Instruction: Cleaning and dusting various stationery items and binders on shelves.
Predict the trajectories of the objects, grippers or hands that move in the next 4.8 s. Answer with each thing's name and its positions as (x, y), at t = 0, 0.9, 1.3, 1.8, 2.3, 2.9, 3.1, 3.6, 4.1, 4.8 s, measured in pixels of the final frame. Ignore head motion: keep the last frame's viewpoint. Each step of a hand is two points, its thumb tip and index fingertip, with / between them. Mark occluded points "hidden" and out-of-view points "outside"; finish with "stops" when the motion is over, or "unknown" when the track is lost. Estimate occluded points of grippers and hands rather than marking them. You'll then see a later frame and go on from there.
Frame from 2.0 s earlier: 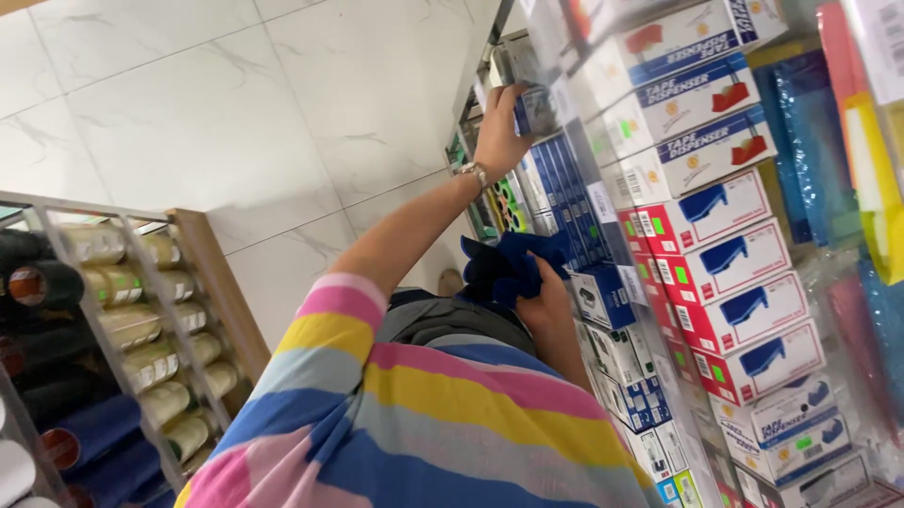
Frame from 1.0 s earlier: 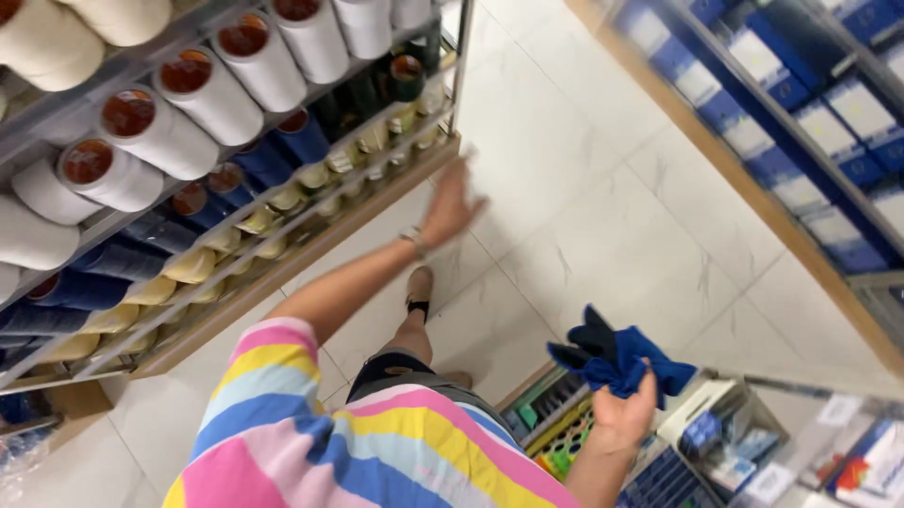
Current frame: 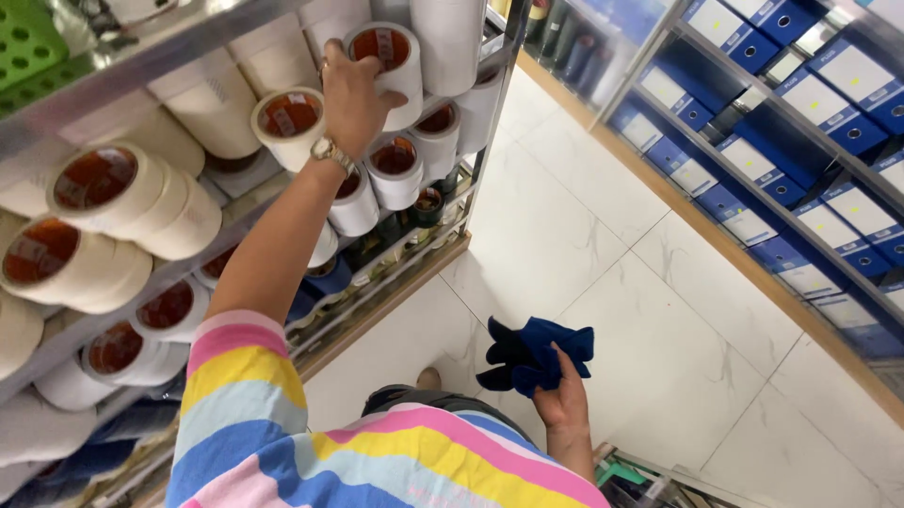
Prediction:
blue and black cleaning cloth: (534, 356) (646, 333) (742, 328) (651, 360) (728, 385) (625, 359) (613, 375) (626, 412) (712, 424) (741, 414)
white tape roll: (384, 71) (649, 292) (712, 355) (725, 348) (696, 345) (399, 145) (380, 139) (452, 149) hidden hidden
left hand: (403, 99)/(375, 74) (613, 352)/(601, 324) (656, 409)/(637, 373) (678, 394)/(668, 365) (647, 385)/(653, 364) (427, 180)/(396, 166) (402, 160)/(368, 127) (523, 242)/(503, 228) outside outside
right hand: (558, 348)/(550, 341) (620, 379)/(636, 355) (731, 349)/(727, 316) (670, 372)/(653, 339) (667, 390)/(679, 371) (661, 356)/(648, 343) (647, 369)/(636, 359) (662, 408)/(652, 398) (744, 432)/(730, 417) (776, 421)/(761, 409)

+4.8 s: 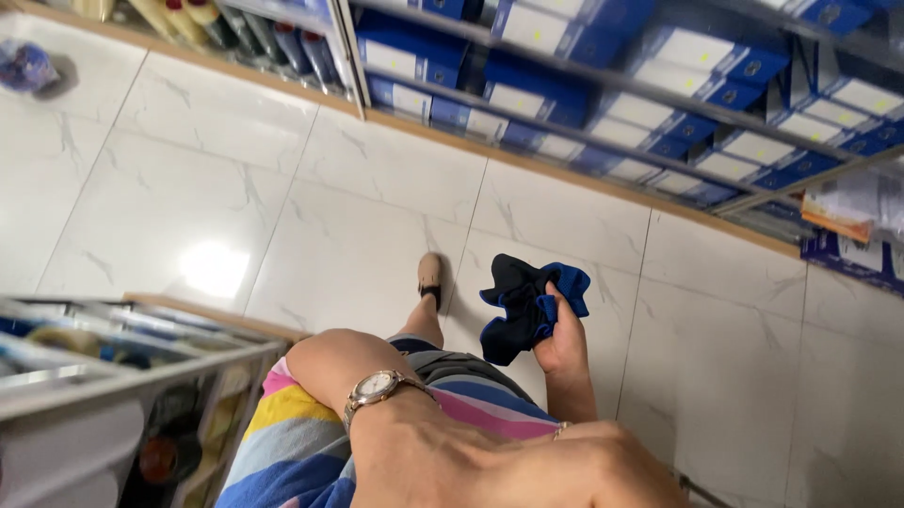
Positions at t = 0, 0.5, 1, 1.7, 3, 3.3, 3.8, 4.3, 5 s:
blue and black cleaning cloth: (528, 305) (544, 303) (541, 291) (544, 261) (478, 96) (372, 205) (555, 203) (626, 73) (528, 204)
blue lever arch binder: hidden (586, 9) (586, 9) (453, 37) (296, 163) (271, 176) (361, 251) (526, 198) outside
left hand: (482, 479)/(506, 454) (556, 227)/(552, 230) (442, 102)/(457, 128) (404, 98)/(406, 110) (356, 268)/(340, 244) (326, 273)/(310, 264) (344, 280)/(359, 276) (431, 245)/(469, 252) (380, 118)/(392, 133)
right hand: (556, 288)/(545, 282) (571, 287)/(552, 279) (565, 271)/(556, 270) (567, 242)/(555, 242) (413, 131)/(444, 94) (369, 295)/(361, 243) (554, 192)/(526, 180) (568, 205)/(546, 188) (581, 203)/(559, 187)

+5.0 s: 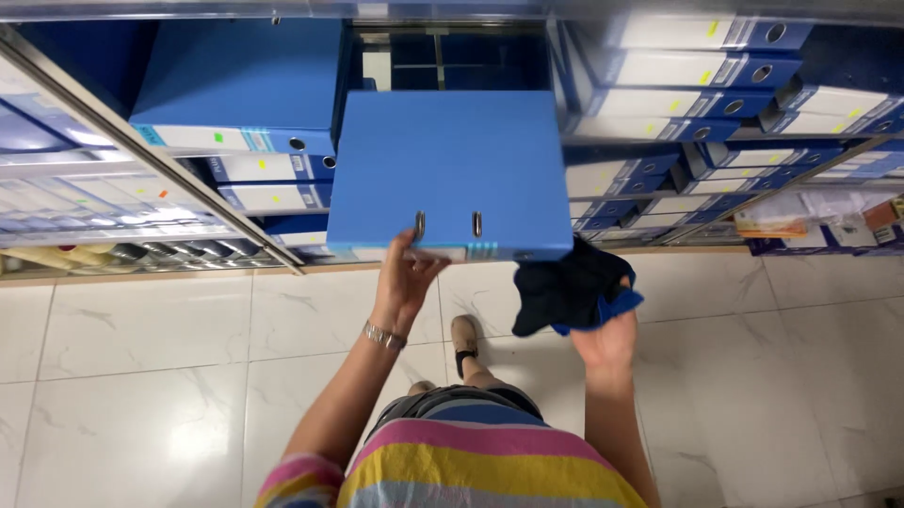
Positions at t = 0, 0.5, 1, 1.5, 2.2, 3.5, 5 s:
blue and black cleaning cloth: (572, 289) (601, 297) (561, 247) (566, 238) (558, 260) (411, 250) hidden
blue lever arch binder: (449, 176) (441, 103) (415, 93) stops
blue lever arch binder: (243, 82) (243, 82) (243, 82) (195, 225) (215, 161) (309, 263) (405, 257)
left hand: (407, 233)/(419, 240) (403, 160)/(416, 171) (333, 183)/(364, 198) (220, 215)/(250, 221) (236, 189)/(245, 197) (436, 352)/(428, 329) (457, 365)/(449, 336)
right hand: (626, 280)/(601, 270) (652, 283)/(626, 273) (600, 213)/(577, 213) (592, 203)/(565, 206) (581, 229)/(557, 234) (435, 324)/(397, 280) (506, 156)/(466, 161)

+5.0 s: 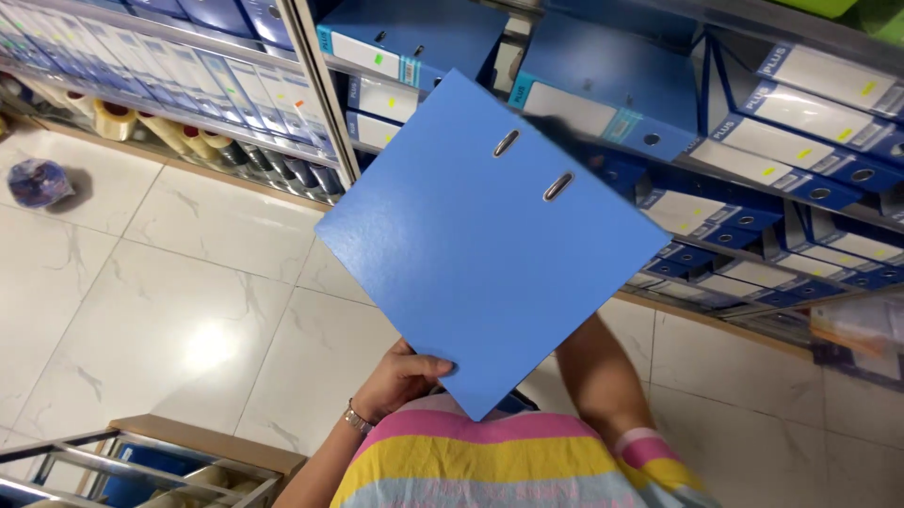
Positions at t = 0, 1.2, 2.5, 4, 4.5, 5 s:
blue and black cleaning cloth: hidden (577, 345) (565, 375) (565, 408) (575, 393) (573, 393)
blue lever arch binder: (483, 243) (509, 247) (373, 72) (536, 91) stops
left hand: (445, 364)/(453, 337) (472, 343)/(479, 319) (404, 120)/(403, 124) unknown
right hand: (597, 227)/(561, 209) (612, 310)/(589, 296) (614, 377)/(593, 358) (609, 409)/(588, 393) (618, 394)/(599, 375) (617, 392)/(594, 374)

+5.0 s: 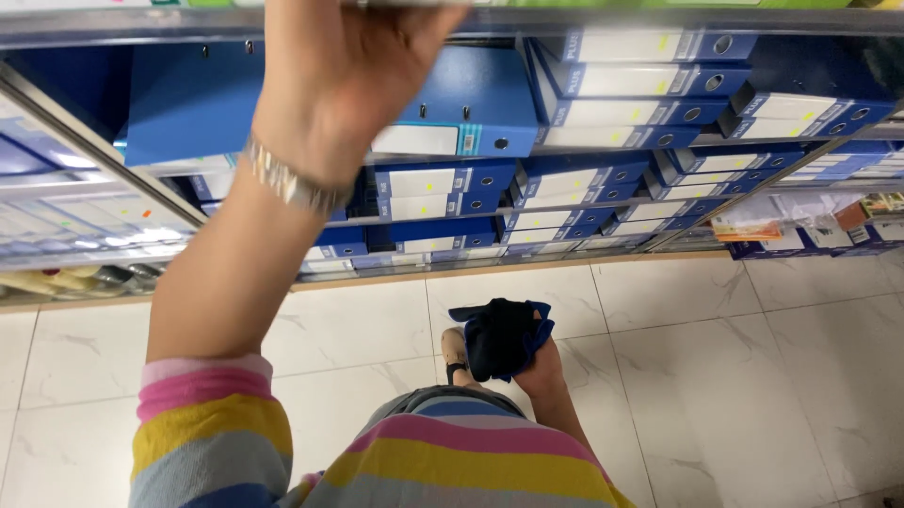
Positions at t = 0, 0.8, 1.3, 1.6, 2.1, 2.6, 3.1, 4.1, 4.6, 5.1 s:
blue and black cleaning cloth: (503, 337) (490, 251) (334, 166) (375, 291) (505, 205) hidden hidden (496, 346) (494, 271) (454, 226)
lime green lever arch binder: hidden (330, 220) (321, 259) (262, 253) (385, 237) (474, 240) (463, 320) (388, 147) outside outside
right hand: (538, 315)/(513, 310) (509, 287)/(491, 266) (302, 243)/(314, 201) (351, 332)/(355, 306) (459, 205)/(470, 196) (527, 221)/(494, 216) (532, 303)/(504, 298) (553, 303)/(524, 297) (539, 237)/(512, 232) (483, 189)/(461, 192)

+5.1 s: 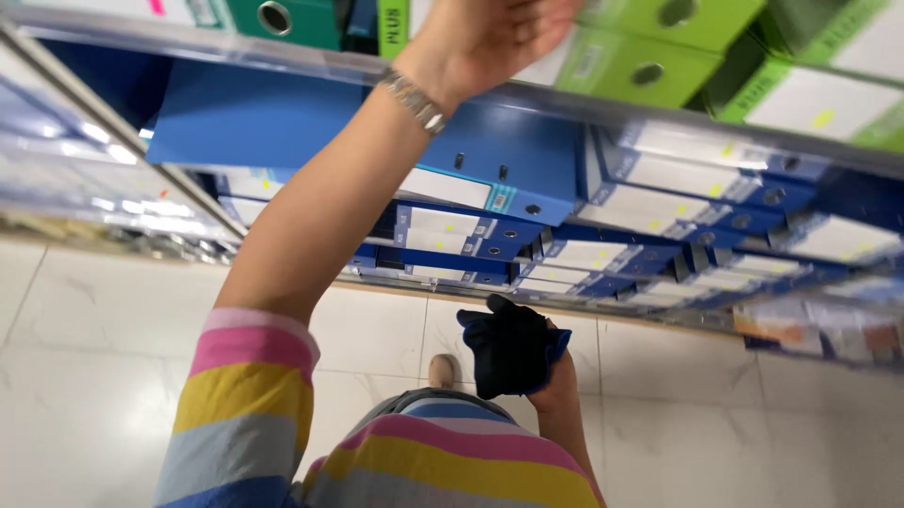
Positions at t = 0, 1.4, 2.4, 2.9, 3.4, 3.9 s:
blue and black cleaning cloth: (511, 347) (312, 370) (358, 294) (272, 363) (86, 503) (10, 499)
left hand: outside (266, 390)/(275, 399) (263, 324)/(272, 320) (209, 396)/(224, 389) outside outside
right hand: (551, 327)/(530, 321) (320, 324)/(297, 346) (377, 254)/(349, 266) (266, 317)/(249, 337) (24, 480)/(38, 507) outside

